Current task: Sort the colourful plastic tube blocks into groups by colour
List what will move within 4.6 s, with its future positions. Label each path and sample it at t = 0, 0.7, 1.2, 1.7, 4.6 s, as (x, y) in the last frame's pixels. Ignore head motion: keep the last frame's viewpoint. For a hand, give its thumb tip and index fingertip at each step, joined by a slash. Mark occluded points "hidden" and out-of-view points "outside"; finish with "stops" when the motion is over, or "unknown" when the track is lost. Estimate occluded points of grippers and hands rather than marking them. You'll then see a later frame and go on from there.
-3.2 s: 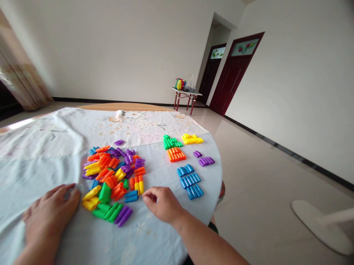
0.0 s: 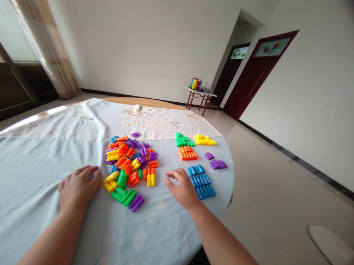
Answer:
yellow tube block: (151, 180) (151, 180) (156, 172) (153, 174) (154, 175)
orange tube block: (151, 172) (151, 172) (149, 172) (145, 174) (188, 152)
left hand: (101, 170)/(98, 169) (100, 171)/(98, 170) (97, 169)/(96, 165) (142, 175)/(146, 168) unknown
right hand: (167, 179)/(166, 175) (147, 189)/(146, 174) (161, 170)/(155, 167) (159, 170)/(153, 170) (188, 154)/(186, 149)

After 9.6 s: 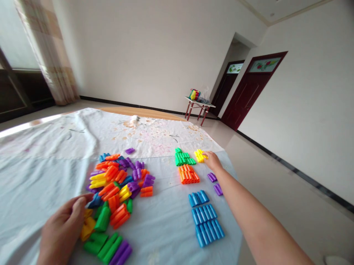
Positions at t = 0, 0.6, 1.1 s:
left hand: (84, 200)/(91, 199) (84, 201)/(92, 199) (100, 201)/(104, 192)
right hand: (205, 158)/(201, 155) (150, 193)/(145, 186) (148, 190)/(146, 178)

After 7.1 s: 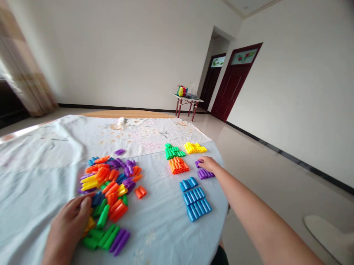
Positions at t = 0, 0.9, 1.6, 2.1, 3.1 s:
purple tube block: (131, 163) (115, 163) (139, 171) (143, 173) (152, 176)
purple tube block: hidden hidden hidden (140, 189) (149, 184)
left hand: (89, 200)/(92, 197) (88, 201)/(97, 197) (89, 201)/(96, 198) (88, 202)/(93, 200) (110, 199)/(116, 187)
right hand: (199, 165)/(197, 162) (112, 168)/(111, 163) (139, 180)/(132, 165) (135, 204)/(134, 185) (136, 203)/(130, 201)

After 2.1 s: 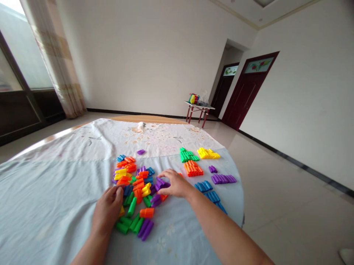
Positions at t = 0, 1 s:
purple tube block: (164, 170) (173, 173)
purple tube block: (162, 184) (170, 180)
left hand: (123, 188)/(125, 188) (140, 188)/(143, 179)
right hand: (159, 196)/(157, 179) (159, 196)/(155, 192)

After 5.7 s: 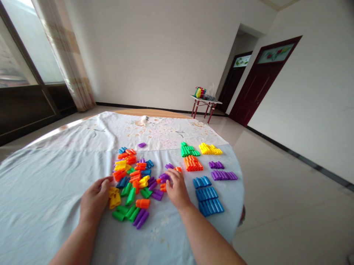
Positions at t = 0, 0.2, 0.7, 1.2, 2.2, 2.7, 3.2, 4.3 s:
purple tube block: (164, 177) (164, 178) (167, 177) (166, 178) (224, 157) (226, 163) (222, 164) (222, 164)
right hand: (169, 181)/(165, 172) (169, 181)/(164, 171) (166, 179)/(163, 173) (166, 179)/(164, 176) (220, 156)/(219, 156) (227, 162)/(229, 165) (221, 156)/(220, 156) (164, 189)/(166, 178)

